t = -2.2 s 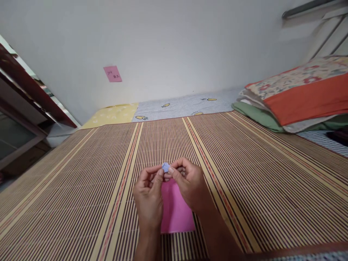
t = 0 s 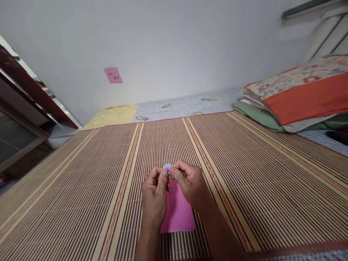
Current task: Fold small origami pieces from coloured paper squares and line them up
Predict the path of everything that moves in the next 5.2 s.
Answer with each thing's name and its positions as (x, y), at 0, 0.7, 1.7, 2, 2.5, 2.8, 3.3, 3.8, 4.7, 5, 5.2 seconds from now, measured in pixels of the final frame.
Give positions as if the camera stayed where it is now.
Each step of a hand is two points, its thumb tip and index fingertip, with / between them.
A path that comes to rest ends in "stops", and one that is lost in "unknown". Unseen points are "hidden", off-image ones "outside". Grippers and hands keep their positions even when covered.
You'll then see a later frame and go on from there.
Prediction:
small blue origami piece: (168, 167) (168, 176) (172, 173) (169, 172) (169, 172) (171, 173) (171, 169) (170, 172) stops
left hand: (166, 169)/(168, 181) (169, 174)/(167, 175) (168, 172)/(169, 172) (167, 170)/(166, 170) (165, 169)/(166, 174) (166, 169)/(167, 174) (168, 172)/(169, 170) (162, 172)/(161, 171) (165, 173)/(168, 167) (161, 170)/(159, 159) (167, 173)/(161, 162)
right hand: (171, 167)/(173, 179) (172, 176)/(172, 175) (185, 168)/(179, 173) (178, 173)/(171, 176) (173, 173)/(174, 180) (174, 172)/(171, 175) (176, 170)/(174, 175) stops

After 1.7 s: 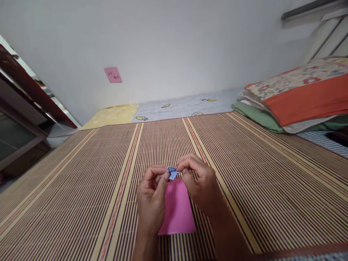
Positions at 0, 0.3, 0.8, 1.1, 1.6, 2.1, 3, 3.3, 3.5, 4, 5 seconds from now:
left hand: (168, 172)/(169, 173) (167, 170)/(166, 171) (165, 170)/(166, 175) (166, 170)/(167, 175) (169, 172)/(169, 171) (162, 173)/(161, 171) (165, 173)/(168, 167) (161, 171)/(159, 160) (167, 174)/(161, 162) (162, 170)/(156, 170) (163, 169)/(161, 166)
right hand: (185, 169)/(179, 174) (179, 173)/(171, 176) (173, 174)/(174, 181) (174, 172)/(171, 176) (176, 170)/(174, 176) (177, 170)/(175, 176) (176, 172)/(174, 178) (176, 172)/(174, 179) (177, 172)/(174, 178) (175, 173)/(172, 180) (172, 174)/(168, 174)

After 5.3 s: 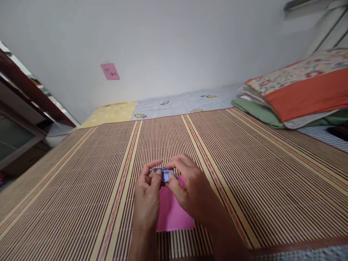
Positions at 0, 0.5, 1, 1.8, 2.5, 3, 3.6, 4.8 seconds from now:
small blue origami piece: (165, 175) (164, 175) (172, 173) (166, 174) (169, 173) (169, 173) (172, 170) (175, 168)
left hand: (161, 168)/(160, 162) (161, 166)/(161, 162) (160, 165)/(166, 162) (159, 173)/(163, 173) (167, 173)/(170, 176) (169, 175)/(172, 174) (169, 172)/(174, 173) (170, 170)/(170, 162)
right hand: (172, 175)/(165, 172) (171, 178)/(166, 177) (178, 170)/(175, 175) (170, 174)/(166, 177) (177, 172)/(172, 174) (176, 171)/(172, 177) (181, 167)/(179, 172) (183, 164)/(183, 169)

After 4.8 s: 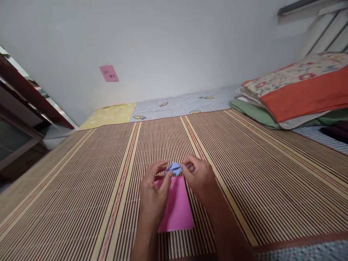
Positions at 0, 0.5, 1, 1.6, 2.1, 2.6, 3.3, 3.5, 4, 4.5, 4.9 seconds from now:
small blue origami piece: (174, 169) (175, 144) (169, 144) stops
pink paper square: (175, 203) (175, 203) (175, 203) (175, 203) (175, 203) (166, 203) (168, 193) (180, 171) (177, 169) (172, 165) (173, 168)
left hand: (170, 170)/(170, 163) (151, 165)/(154, 163) (149, 163)/(153, 163) (148, 162)/(152, 163) (143, 163)/(147, 164) (158, 176)/(159, 185) (150, 170)/(153, 175) (130, 163)/(138, 161) (163, 172)/(162, 171) (153, 166)/(152, 177) (151, 168)/(151, 166)
right hand: (182, 165)/(182, 170) (178, 141)/(180, 140) (170, 140)/(173, 138) (171, 140)/(173, 137) (171, 140)/(173, 138) (161, 232)/(158, 212) (169, 208)/(170, 214) (180, 170)/(184, 175) (189, 156)/(191, 158) (181, 159)/(185, 161) (184, 157)/(183, 157)

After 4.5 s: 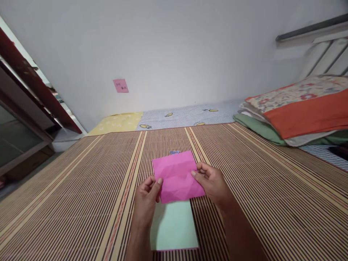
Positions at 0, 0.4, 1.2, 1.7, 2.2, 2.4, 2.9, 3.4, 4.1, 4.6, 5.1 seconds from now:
pink paper square: (178, 177) (179, 179) (171, 171) (165, 175) (166, 176) (166, 177) (165, 172) (168, 169) (178, 181) (171, 180) (170, 174)
left hand: (162, 178)/(160, 189) (160, 179)/(160, 177) (165, 176)/(161, 179) (168, 177)/(166, 186) (168, 177)/(165, 185) (167, 178)/(164, 183) (165, 176)/(164, 176) (170, 179)/(167, 180) (173, 182)/(172, 179) (165, 179)/(157, 171) (170, 180)/(167, 181)
right hand: (189, 173)/(192, 175) (192, 171)/(191, 171) (185, 172)/(188, 180) (190, 175)/(183, 162) (189, 185)/(175, 176) (186, 186)/(174, 178) (181, 183)/(178, 185) (179, 180)/(182, 187) (181, 181)/(180, 173) (182, 186)/(176, 188) (180, 180)/(181, 182)

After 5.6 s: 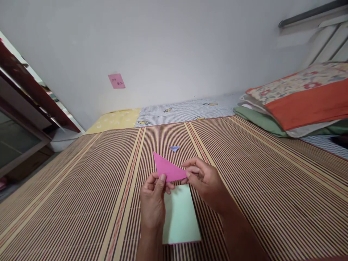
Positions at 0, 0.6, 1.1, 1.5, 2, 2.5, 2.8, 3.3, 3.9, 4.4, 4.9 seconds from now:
pink paper square: (169, 170) (181, 185) (183, 189) (181, 186) (176, 175) (171, 183) (174, 184) (174, 178) (177, 178) (175, 181) (171, 174)
left hand: (167, 173)/(165, 177) (175, 182)/(176, 187) (177, 186)/(178, 190) (176, 184)/(177, 190) (171, 175)/(172, 166) (176, 179)/(175, 166) (173, 187)/(173, 168) (171, 181)/(169, 167) (172, 178)/(171, 172) (168, 180)/(169, 170) (167, 183)/(166, 169)
right hand: (187, 172)/(184, 168) (182, 175)/(180, 175) (183, 176)/(182, 177) (185, 181)/(183, 182) (177, 177)/(177, 182) (179, 180)/(179, 183) (183, 180)/(180, 180) (188, 168)/(179, 162) (181, 170)/(183, 176) (182, 170)/(183, 175) (186, 170)/(182, 170)

